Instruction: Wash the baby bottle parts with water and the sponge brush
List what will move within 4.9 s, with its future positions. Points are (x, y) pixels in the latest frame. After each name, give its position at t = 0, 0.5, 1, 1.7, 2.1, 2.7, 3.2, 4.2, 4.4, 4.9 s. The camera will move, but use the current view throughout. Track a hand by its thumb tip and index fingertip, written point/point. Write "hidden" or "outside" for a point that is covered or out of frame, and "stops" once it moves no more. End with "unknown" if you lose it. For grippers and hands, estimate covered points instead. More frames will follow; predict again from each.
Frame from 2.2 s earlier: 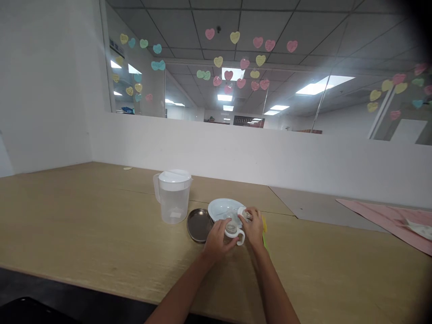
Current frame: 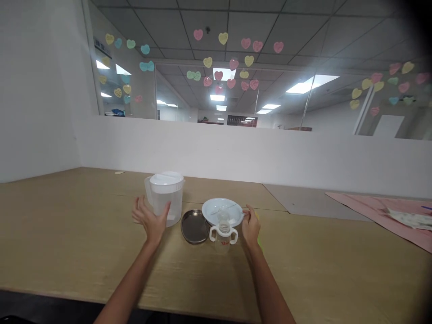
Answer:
clear plastic pitcher with white lid: (166, 198) (168, 196) (176, 194) (187, 201) (187, 202) (186, 201) (188, 196) (198, 204) stops
left hand: (170, 202)/(143, 195) (179, 205)/(152, 200) (183, 208)/(159, 198) (190, 216)/(180, 199) (190, 215)/(182, 199) (190, 215)/(180, 199) (191, 216)/(166, 199) (193, 220)/(182, 203) stops
right hand: (248, 214)/(246, 205) (246, 214)/(243, 209) (245, 214)/(241, 211) (242, 217)/(238, 214) (242, 217)/(237, 215) (243, 214)/(239, 212) (224, 222)/(222, 216) (219, 225)/(224, 214) (218, 227)/(227, 211) (219, 225)/(227, 210)

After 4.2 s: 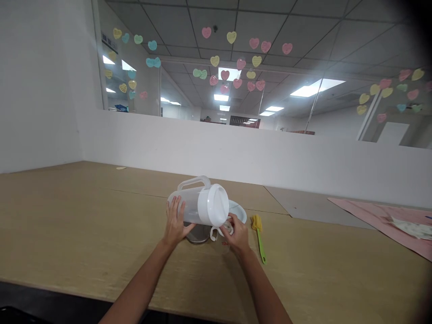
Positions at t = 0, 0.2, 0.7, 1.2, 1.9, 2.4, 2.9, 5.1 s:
clear plastic pitcher with white lid: (200, 204) (201, 204) (200, 204) (199, 203) (183, 193) (172, 194) (170, 197) (170, 199)
yellow sponge brush with green handle: (259, 236) (259, 236) (259, 236) (259, 236) (259, 236) (259, 236) (259, 236) (254, 221)
left hand: (195, 220)/(185, 202) (195, 219)/(185, 202) (195, 219)/(186, 201) (195, 219)/(185, 201) (188, 210)/(163, 197) (181, 206)/(153, 200) (180, 206)/(153, 200) (227, 226)/(227, 223)
right hand: (221, 226)/(226, 216) (220, 228)/(229, 212) (222, 227)/(230, 211) (222, 226)/(229, 212) (222, 226)/(228, 214) (222, 225)/(227, 215) (245, 217)/(243, 212) (252, 225)/(252, 222)

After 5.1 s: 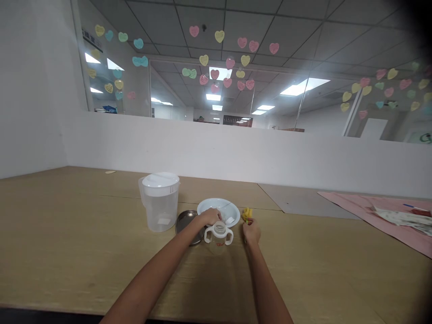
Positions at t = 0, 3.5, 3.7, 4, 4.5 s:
left hand: (220, 225)/(221, 223) (223, 222)/(225, 222) (224, 217)/(226, 214) (221, 209)/(225, 210) (218, 212)/(221, 201)

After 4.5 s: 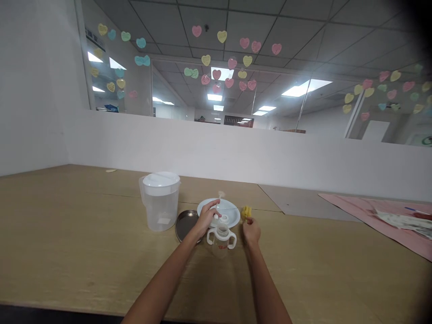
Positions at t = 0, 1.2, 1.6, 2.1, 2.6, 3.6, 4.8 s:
yellow sponge brush with green handle: (247, 217) (232, 206) (234, 206) (227, 207) (225, 208) (236, 203) (239, 202)
silicone nipple with weighted straw: (221, 196) (212, 204) (219, 200) (216, 187) (207, 196) (191, 211) (187, 217)
left hand: (218, 212)/(221, 201) (217, 201)/(216, 202) (221, 197)/(221, 205) (217, 186)/(218, 190) unknown
right hand: (246, 222)/(245, 218) (239, 218)/(234, 210) (240, 219)/(235, 210) (237, 217)/(229, 210) (237, 216)/(230, 209) (244, 215)/(240, 207) (246, 214)/(243, 206)

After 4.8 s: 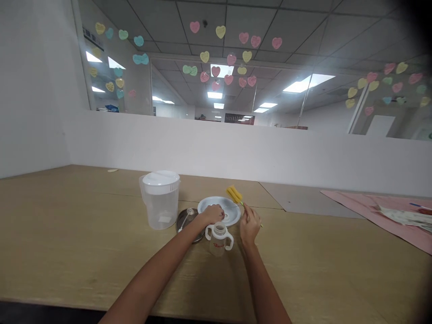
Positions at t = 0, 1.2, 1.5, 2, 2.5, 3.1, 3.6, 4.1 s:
yellow sponge brush with green handle: (239, 200) (221, 213) (228, 203) (234, 203) (235, 204) (236, 203) stops
clear bottle cap: (220, 214) (207, 214) (200, 211) (193, 214) stops
left hand: (221, 217)/(223, 217) (210, 217)/(209, 206) (205, 213)/(204, 203) (194, 215)/(191, 206) (190, 221)/(193, 208) (220, 219)/(221, 217) (222, 224)/(224, 218) (220, 223)/(222, 219)
right hand: (246, 211)/(244, 204) (230, 214)/(226, 213) (236, 212)/(234, 209) (244, 212)/(243, 209) (244, 212)/(243, 210) (245, 212)/(243, 210) (244, 213)/(244, 211) (248, 210)/(246, 209)

